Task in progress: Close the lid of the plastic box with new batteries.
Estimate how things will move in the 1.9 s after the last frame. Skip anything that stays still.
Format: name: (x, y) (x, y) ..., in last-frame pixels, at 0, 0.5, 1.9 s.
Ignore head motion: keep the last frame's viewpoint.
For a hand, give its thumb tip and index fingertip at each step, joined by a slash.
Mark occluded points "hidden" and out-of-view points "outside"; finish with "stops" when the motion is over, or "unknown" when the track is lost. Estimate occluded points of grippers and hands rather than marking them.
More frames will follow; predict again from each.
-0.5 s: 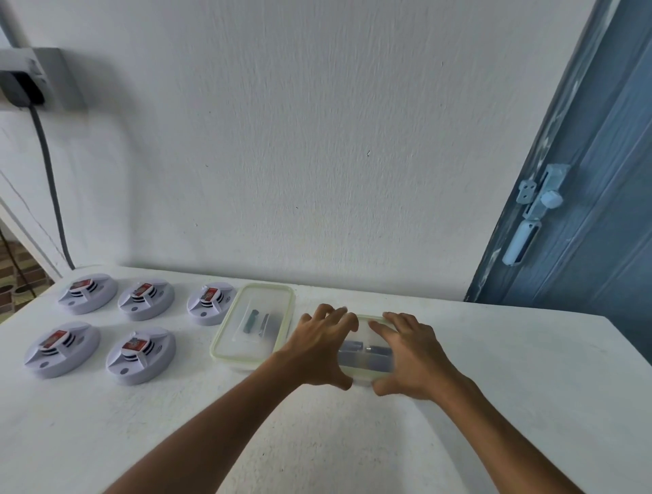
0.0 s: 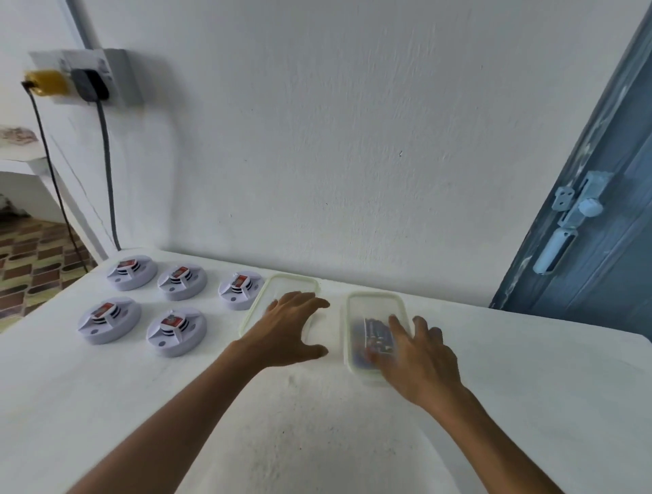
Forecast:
clear lidded plastic box with dark blue batteries: (375, 332) (366, 332) (360, 326)
left hand: (328, 347)/(328, 298) (281, 353)/(300, 307) (281, 355)/(302, 308)
right hand: (363, 349)/(388, 311) (346, 370)/(356, 327) (347, 367)/(355, 314)

